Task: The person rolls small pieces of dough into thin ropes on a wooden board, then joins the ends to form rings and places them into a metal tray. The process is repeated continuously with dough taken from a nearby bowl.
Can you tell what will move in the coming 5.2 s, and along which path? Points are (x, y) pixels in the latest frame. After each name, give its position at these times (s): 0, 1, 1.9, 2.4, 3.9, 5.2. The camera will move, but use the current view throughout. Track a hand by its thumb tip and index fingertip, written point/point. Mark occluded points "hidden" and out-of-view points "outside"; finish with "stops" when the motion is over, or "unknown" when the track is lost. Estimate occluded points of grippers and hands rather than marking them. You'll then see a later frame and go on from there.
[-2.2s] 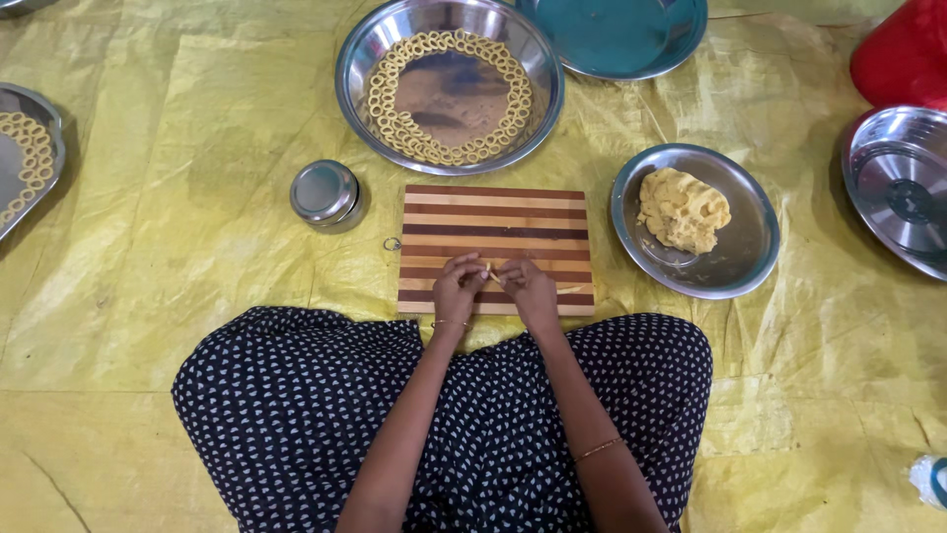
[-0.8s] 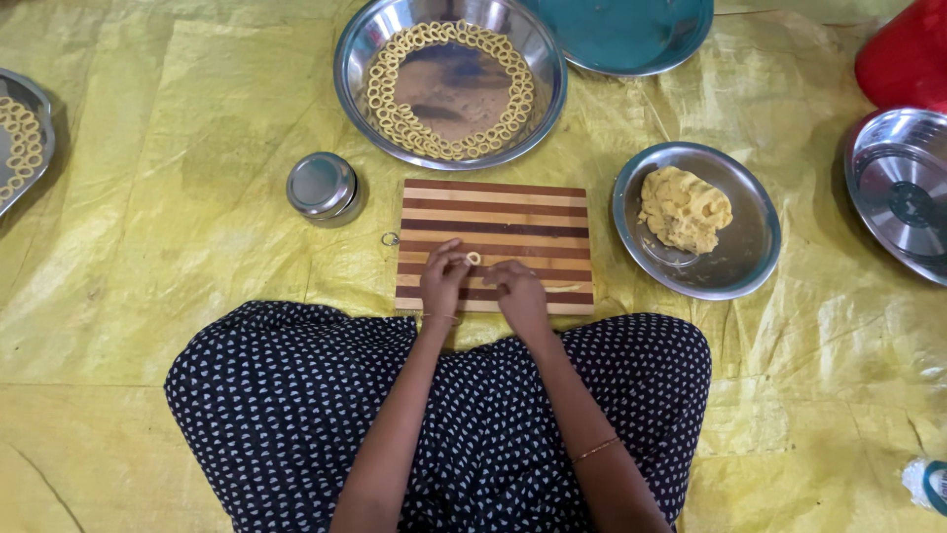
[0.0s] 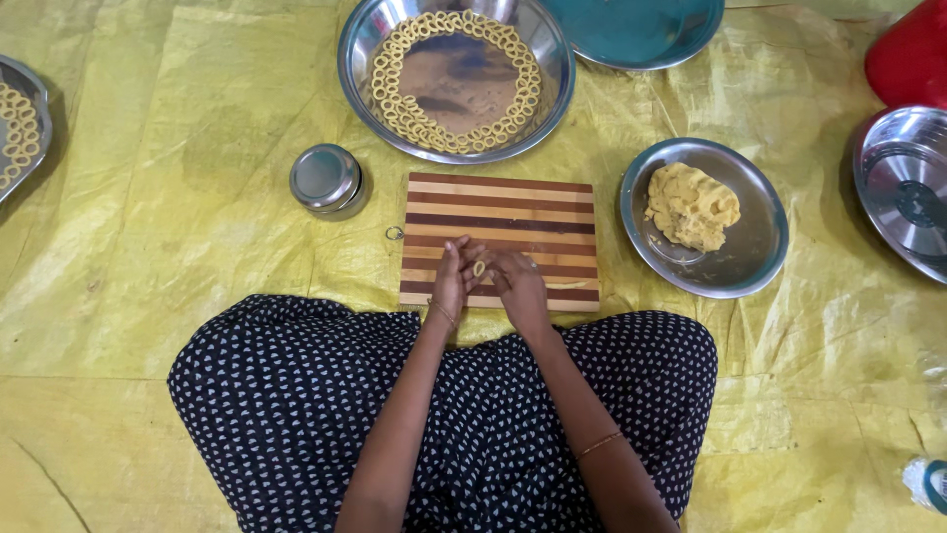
left hand: (450, 241)/(469, 237) (487, 264)/(487, 254) stops

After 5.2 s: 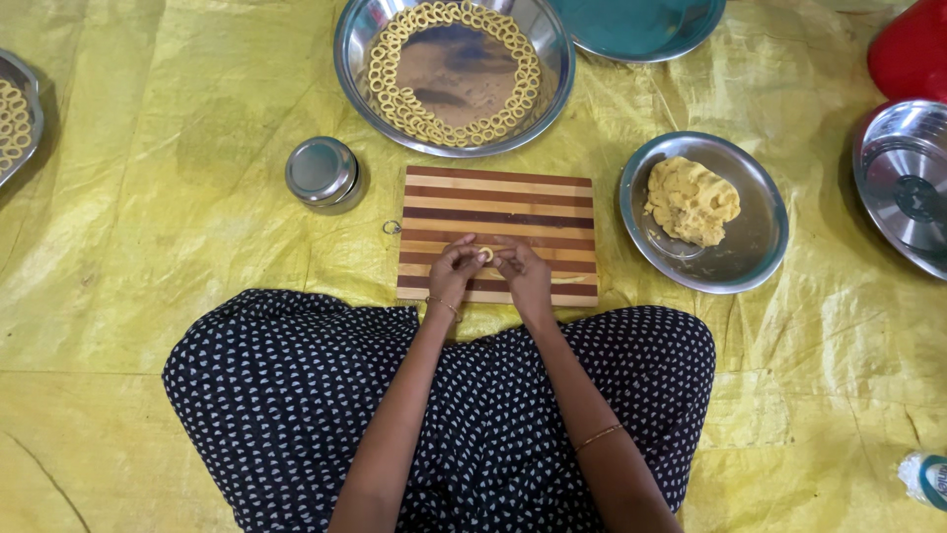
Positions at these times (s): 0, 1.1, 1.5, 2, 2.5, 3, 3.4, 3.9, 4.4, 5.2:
small dough ring: (485, 255) (492, 260) (494, 258) (492, 258) (490, 262) (498, 258) (491, 194) (429, 99) (424, 108) (424, 112)
left hand: (484, 257)/(483, 253) (488, 263)/(490, 258) (489, 265)/(491, 259) (487, 261)/(492, 256) (487, 261)/(487, 257) (481, 251)/(483, 250) (384, 184)/(388, 183) (328, 129)/(334, 131) (336, 138)/(340, 137) (334, 144)/(340, 145)
right hand: (495, 261)/(495, 239) (501, 258)/(500, 240) (498, 261)/(496, 242) (502, 266)/(497, 242) (497, 264)/(497, 244) (503, 262)/(504, 253) (500, 194)/(499, 183) (440, 95)/(433, 88) (430, 104)/(424, 100) (435, 106)/(421, 98)

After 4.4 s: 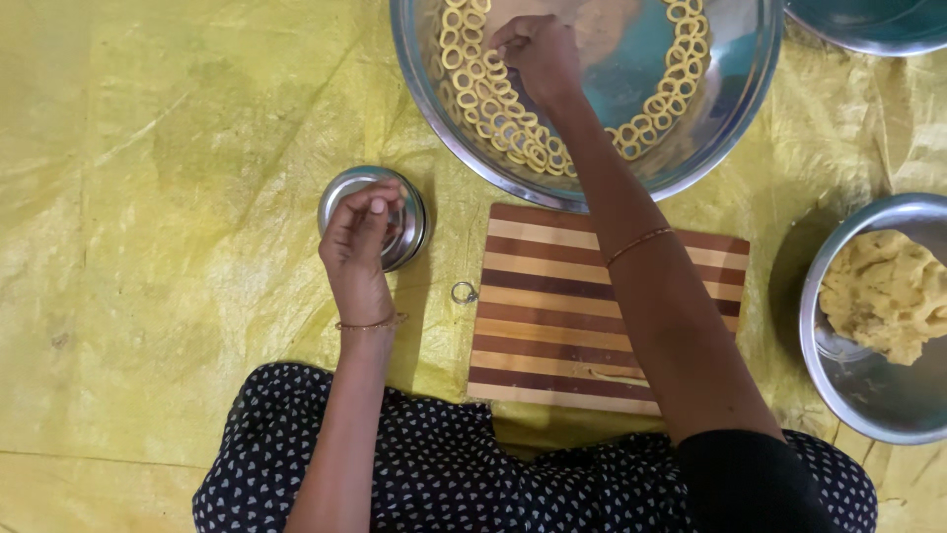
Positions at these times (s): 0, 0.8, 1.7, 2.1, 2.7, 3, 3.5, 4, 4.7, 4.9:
thin dough rope: (621, 379) (621, 379) (643, 366) (642, 336) (640, 349) (632, 351) (627, 353) (629, 316) (623, 311) (632, 341)
left hand: (381, 199)/(388, 192) (377, 205)/(386, 200) (519, 354)/(530, 260) (521, 357)/(527, 261) (523, 356)/(529, 258) (524, 356)/(530, 259) (525, 354)/(529, 256) (524, 355)/(530, 260) (523, 355)/(520, 254) (523, 353)/(520, 253)
right hand: (506, 50)/(497, 43) (514, 57)/(494, 42) (574, 350)/(596, 289) (594, 268)/(636, 208) (573, 286)/(603, 232) (571, 291)/(598, 239) (550, 326)/(570, 272) (544, 248)/(581, 196) (580, 234)/(615, 190) (572, 314)/(598, 262)

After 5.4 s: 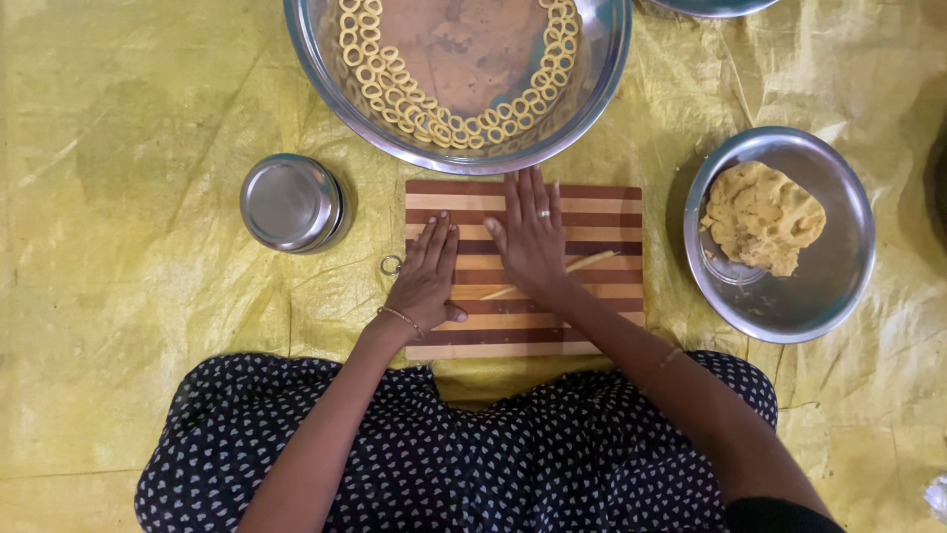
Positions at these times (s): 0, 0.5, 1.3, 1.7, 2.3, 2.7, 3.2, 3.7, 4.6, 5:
thin dough rope: (549, 275) (550, 286) (560, 295) (565, 287) (555, 290) (549, 278) (533, 264) (541, 273) (550, 283) (549, 280)
left hand: (467, 322)/(453, 228) (467, 322)/(454, 227) (456, 290)/(449, 233) (514, 300)/(520, 268) (495, 288)/(501, 273) (489, 274)/(497, 258) (503, 285)/(512, 279) (492, 269)/(495, 261) (508, 291)/(509, 276) (497, 284)/(499, 274)
right hand: (489, 220)/(511, 172) (492, 237)/(512, 188) (567, 264)/(597, 221) (573, 293)/(596, 253) (546, 298)/(538, 288) (533, 284)/(536, 279) (541, 275)/(539, 265) (522, 285)/(515, 270) (517, 289)/(519, 264) (517, 286)/(521, 258)

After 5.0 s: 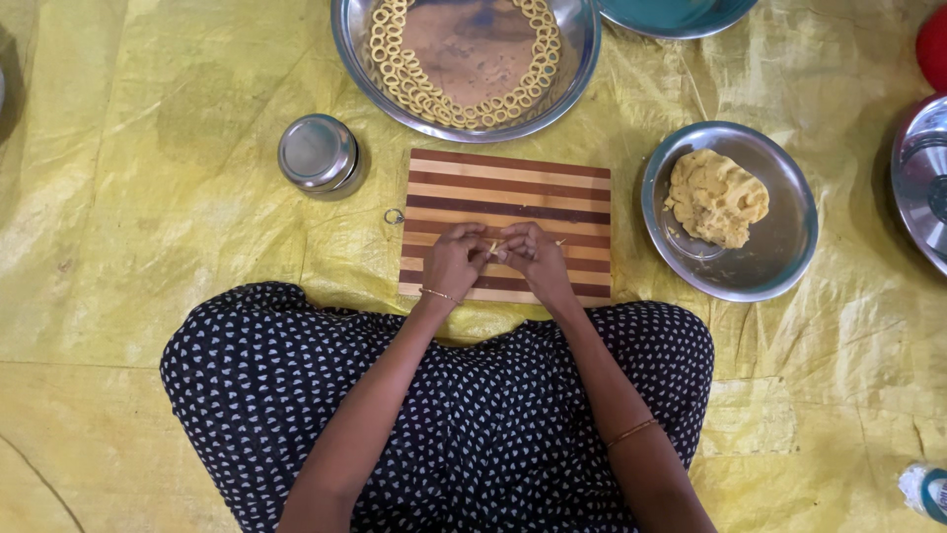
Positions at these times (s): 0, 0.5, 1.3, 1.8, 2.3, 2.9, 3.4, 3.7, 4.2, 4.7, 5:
small dough ring: (493, 249) (456, 213) (458, 216) (458, 218) (459, 216) (459, 218) (460, 219) (460, 223) (488, 243) (496, 252) (491, 253)
left hand: (484, 254)/(486, 246) (447, 215)/(454, 214) (458, 219)/(459, 219) (461, 222)/(462, 216) (460, 220)/(463, 218) (456, 215)/(462, 219) (457, 217)/(463, 221) (461, 221)/(463, 219) (487, 247)/(490, 246) (489, 254)/(487, 250) (471, 230)/(469, 226)
right hand: (500, 254)/(504, 233) (486, 276)/(475, 266) (493, 265)/(486, 256) (492, 266)/(486, 257) (492, 266)/(486, 258) (493, 267)/(486, 258) (493, 267)/(487, 258) (494, 267)/(487, 258) (499, 261)/(495, 245) stops

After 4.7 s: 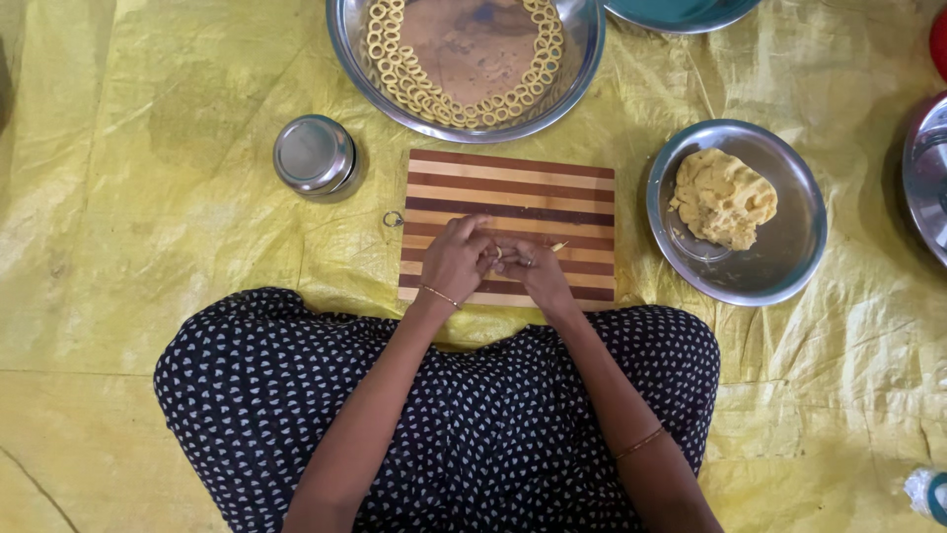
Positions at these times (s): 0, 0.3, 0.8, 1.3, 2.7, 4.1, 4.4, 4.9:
thin dough rope: (527, 259) (527, 259) (527, 259) (527, 259) (527, 259) (527, 259) (527, 259) (525, 239)
small dough ring: (496, 253) (490, 254) (475, 160) (432, 54) (429, 77) (426, 78) hidden hidden
left hand: (488, 255)/(486, 251) (470, 230)/(468, 226) (486, 264)/(452, 202) (498, 268)/(459, 205) (502, 273)/(464, 212) (500, 271)/(465, 210) (495, 263)/(465, 208) (428, 201)/(431, 190)
right hand: (498, 265)/(489, 243) (499, 261)/(490, 243) (479, 166)/(479, 161) (444, 63)/(437, 45) (445, 79)/(424, 71) (436, 69)/(432, 55) (460, 146)/(448, 124) (473, 223)/(487, 181)

